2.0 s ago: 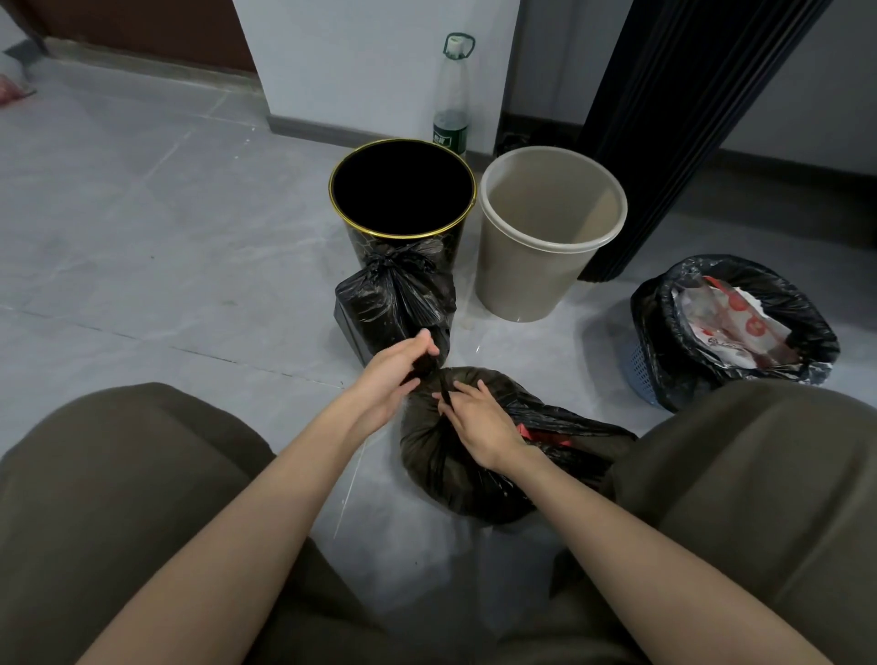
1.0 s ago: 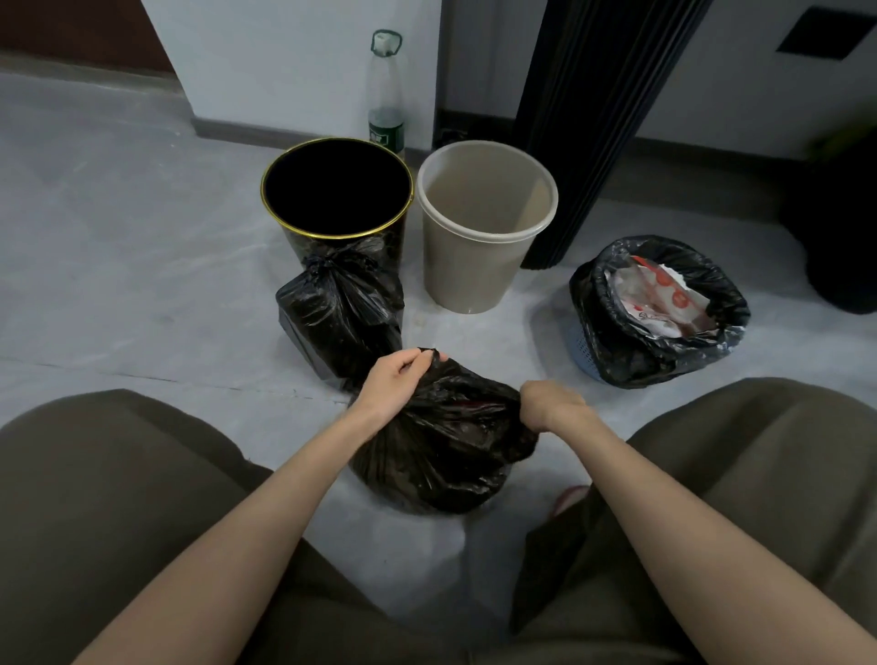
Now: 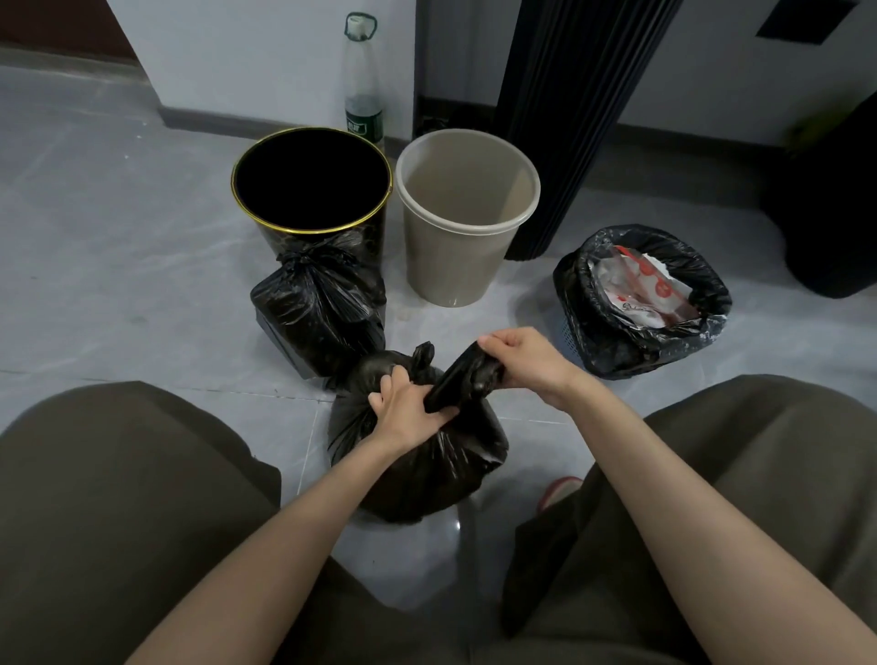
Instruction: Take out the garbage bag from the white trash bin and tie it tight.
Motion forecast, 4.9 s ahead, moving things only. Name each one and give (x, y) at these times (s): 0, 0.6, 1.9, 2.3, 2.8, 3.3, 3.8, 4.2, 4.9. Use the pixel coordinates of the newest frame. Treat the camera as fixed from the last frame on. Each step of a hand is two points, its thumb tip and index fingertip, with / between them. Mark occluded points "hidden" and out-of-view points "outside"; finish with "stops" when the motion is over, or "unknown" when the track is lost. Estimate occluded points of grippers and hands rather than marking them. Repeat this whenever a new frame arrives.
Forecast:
brownish-black garbage bag: (418, 444) (412, 443) (402, 446) (411, 446) (415, 444) (406, 447) (403, 444) (405, 447) (397, 444)
left hand: (458, 404)/(445, 397) (438, 399)/(430, 412) (424, 395)/(410, 399) (436, 389)/(435, 393) (427, 400)/(429, 412) (429, 399)/(428, 411) (425, 395)/(430, 410) (431, 397)/(432, 416) (411, 391)/(413, 412)
right hand: (480, 339)/(473, 362) (466, 364)/(502, 323) (448, 359)/(444, 362) (486, 351)/(482, 350) (499, 362)/(506, 339) (465, 395)/(461, 401) (464, 387)/(465, 404) (453, 381)/(450, 393) (461, 402)/(469, 403)

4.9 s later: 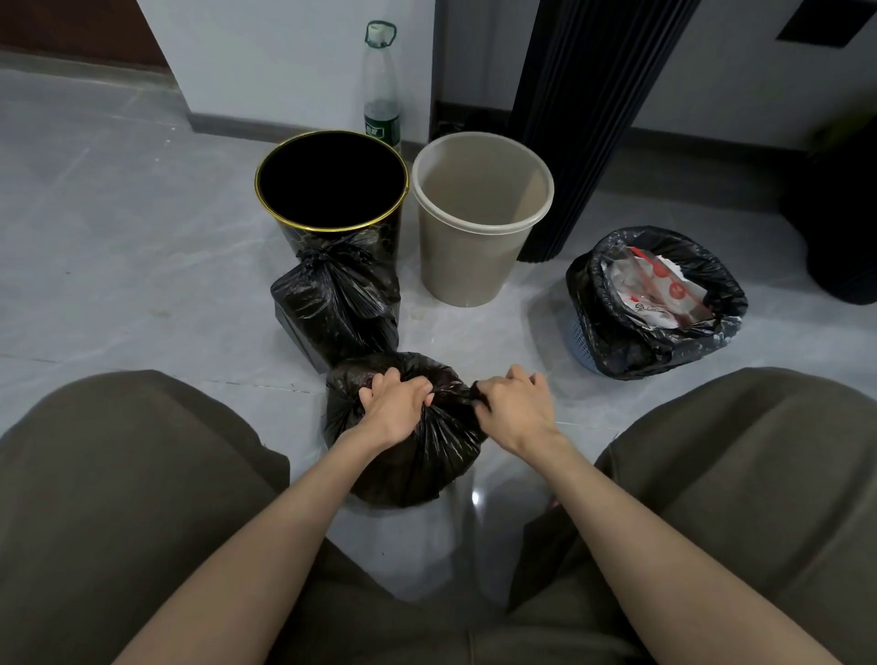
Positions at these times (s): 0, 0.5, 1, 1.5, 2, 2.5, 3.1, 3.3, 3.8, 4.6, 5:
brownish-black garbage bag: (408, 436) (414, 438) (407, 438) (410, 441) (405, 442) (427, 442) (425, 439) (427, 442) (431, 445) (442, 451) (436, 457)
left hand: (423, 385)/(425, 406) (430, 389)/(432, 411) (423, 384)/(426, 405) (425, 392)/(428, 414) (426, 386)/(434, 410) (390, 383)/(410, 363) (384, 367)/(380, 378) (402, 370)/(397, 384) (421, 372)/(418, 390) (422, 372)/(429, 391) (427, 374)/(440, 390)
right hand: (472, 396)/(480, 399) (479, 365)/(474, 374) (459, 359)/(464, 380) (493, 375)/(491, 399) (483, 353)/(486, 366) (468, 371)/(458, 375) (465, 364)/(455, 377) (456, 377)/(443, 392) (434, 383)/(427, 400) (428, 397)/(424, 417) (422, 405)/(419, 423)

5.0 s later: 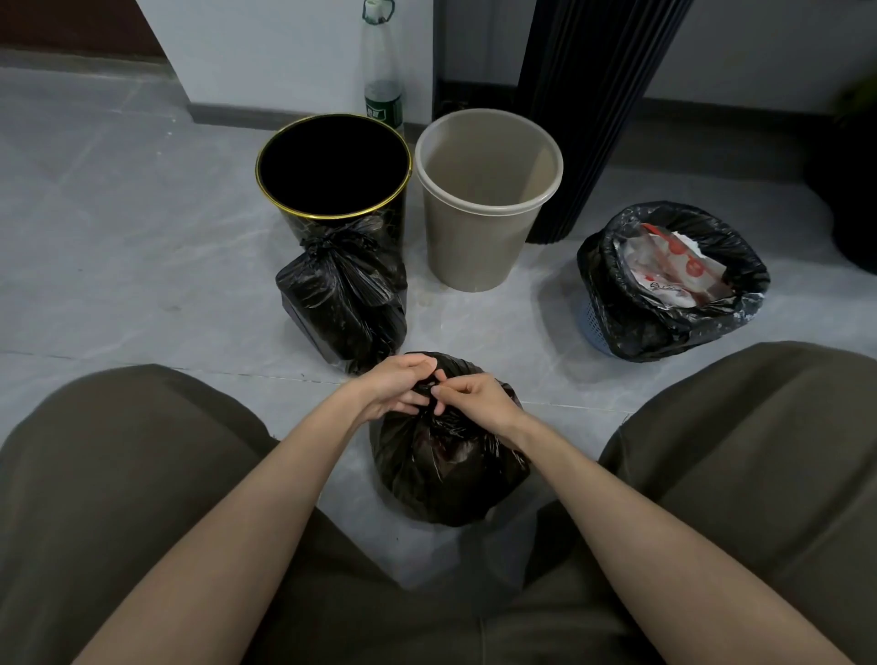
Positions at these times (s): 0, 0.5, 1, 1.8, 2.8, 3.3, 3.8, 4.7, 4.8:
brownish-black garbage bag: (447, 444) (448, 441) (446, 439) (446, 439) (447, 431) (447, 433) (447, 421) stops
left hand: (436, 361)/(449, 377) (419, 356)/(437, 374) (433, 398)/(436, 402) (422, 384)/(425, 385) (402, 364)/(408, 376) (439, 379)/(424, 389) (407, 365)/(410, 364) (410, 355)/(424, 367) (410, 352)/(426, 363)
right hand: (431, 392)/(429, 411) (454, 368)/(443, 382) (477, 385)/(453, 389) (453, 379)/(448, 387) (490, 357)/(477, 375) (477, 357)/(466, 377) (491, 361)/(481, 381) (504, 363)/(494, 378) (510, 377)/(502, 385)

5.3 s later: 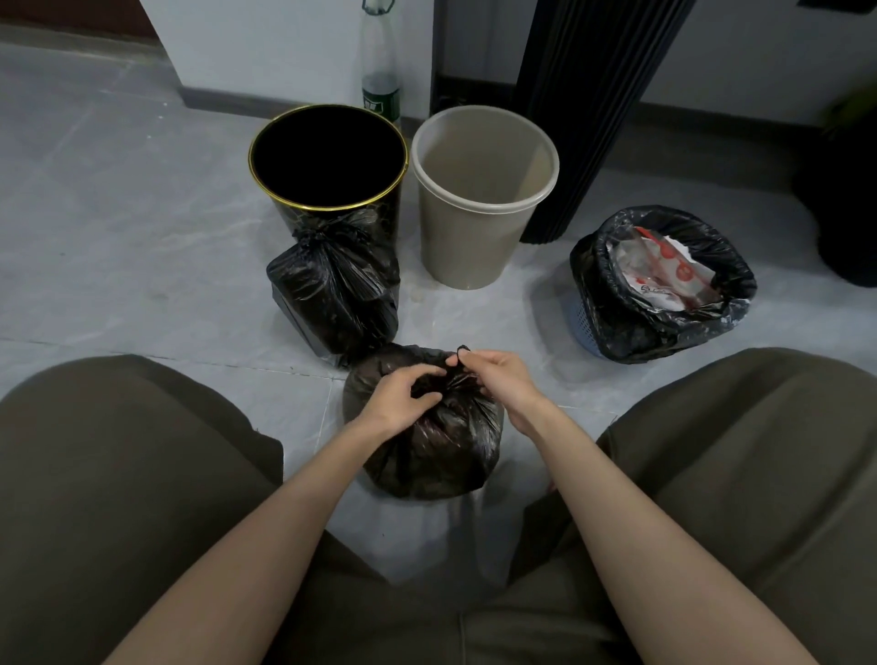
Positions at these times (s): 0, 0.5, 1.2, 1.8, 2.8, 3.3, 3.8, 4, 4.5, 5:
brownish-black garbage bag: (430, 426) (427, 427) (435, 439) (437, 436) (433, 438) (435, 431) (432, 428) (431, 430) (421, 440) (422, 409)
left hand: (440, 393)/(446, 371) (436, 381)/(446, 389) (408, 349)/(433, 348) (394, 382)/(413, 379) (430, 367)/(422, 347) (422, 409)/(418, 406) (418, 429)/(413, 421) (400, 426)/(406, 407) (412, 388)/(420, 384) (419, 393)/(419, 396)
right hand: (461, 351)/(448, 361) (474, 356)/(471, 353) (418, 400)/(415, 396) (432, 385)/(427, 394) (430, 379)/(425, 398) (431, 388)/(433, 391) (429, 410)/(435, 394) (437, 413)/(438, 402) (440, 399)/(428, 400) (445, 356)/(435, 355)

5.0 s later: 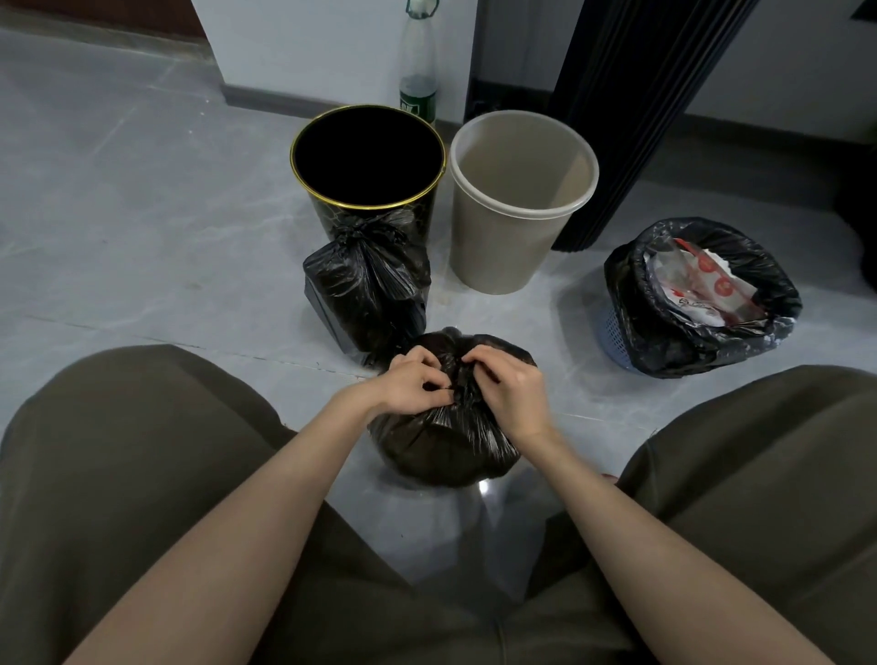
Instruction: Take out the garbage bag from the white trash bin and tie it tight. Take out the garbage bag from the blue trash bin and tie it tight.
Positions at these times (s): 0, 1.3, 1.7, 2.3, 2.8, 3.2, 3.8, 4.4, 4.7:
brownish-black garbage bag: (452, 411) (441, 433) (446, 432) (441, 436) (477, 400) (494, 324) (496, 286) (512, 294) (512, 294)
black garbage bag with red and white wrappers: (702, 295) (702, 295) (702, 295) (702, 295) (702, 295) (702, 295) (702, 295) (701, 294) (688, 307)
left hand: (450, 395)/(449, 398) (412, 398)/(429, 402) (434, 399)/(431, 401) (441, 459)/(378, 401) (460, 410)/(424, 356) (467, 352)/(455, 319) (477, 304)/(473, 274) (557, 282)/(563, 251) (552, 299)/(556, 272)
right hand: (480, 359)/(469, 358) (467, 394)/(479, 408) (479, 395)/(488, 383) (471, 409)/(507, 403) (493, 392)/(514, 415) (502, 324)/(488, 347) (501, 313)/(504, 327) (680, 330)/(675, 316) (643, 329)/(651, 323)

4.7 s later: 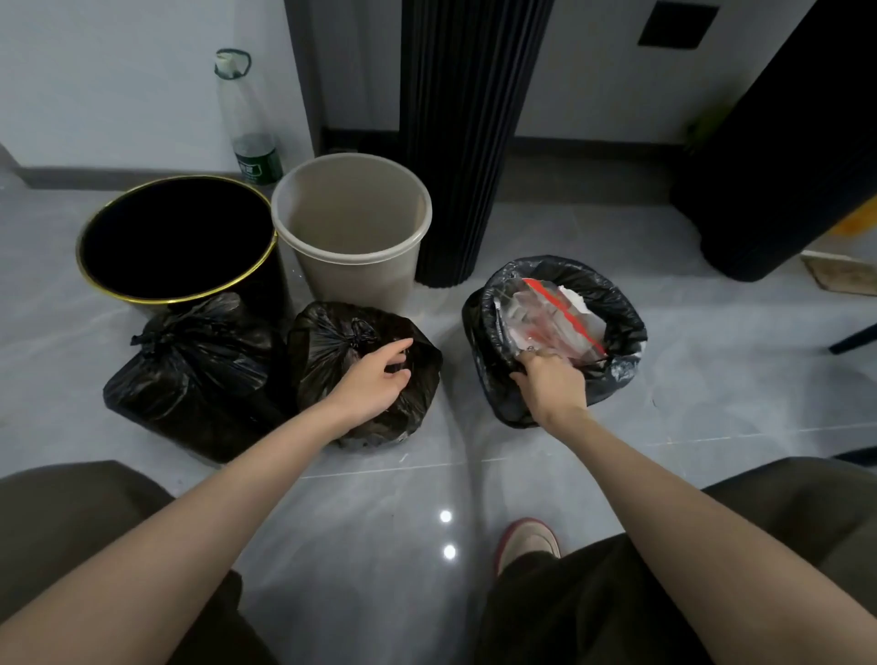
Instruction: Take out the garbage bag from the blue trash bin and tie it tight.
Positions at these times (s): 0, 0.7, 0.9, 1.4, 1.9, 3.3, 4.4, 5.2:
black garbage bag with red and white wrappers: (554, 336) (510, 383) (509, 384) (514, 380) (527, 377) (505, 369) (502, 419) (512, 412)
blue mesh trash bin: (545, 357) (512, 421) (555, 415) stops
left hand: (410, 367)/(412, 333) (451, 436)/(435, 428) (450, 433)/(448, 442) (445, 427)/(442, 430) (459, 351)/(453, 351) (429, 287)/(429, 294) (516, 377)/(490, 398) (479, 361)/(473, 365)
right hand: (515, 369)/(523, 360) (506, 407)/(517, 425) (564, 426)/(576, 450) (535, 463)/(535, 456) (642, 356)/(643, 359) (602, 306)/(586, 314) (505, 433)/(487, 431) (523, 489)/(537, 484)

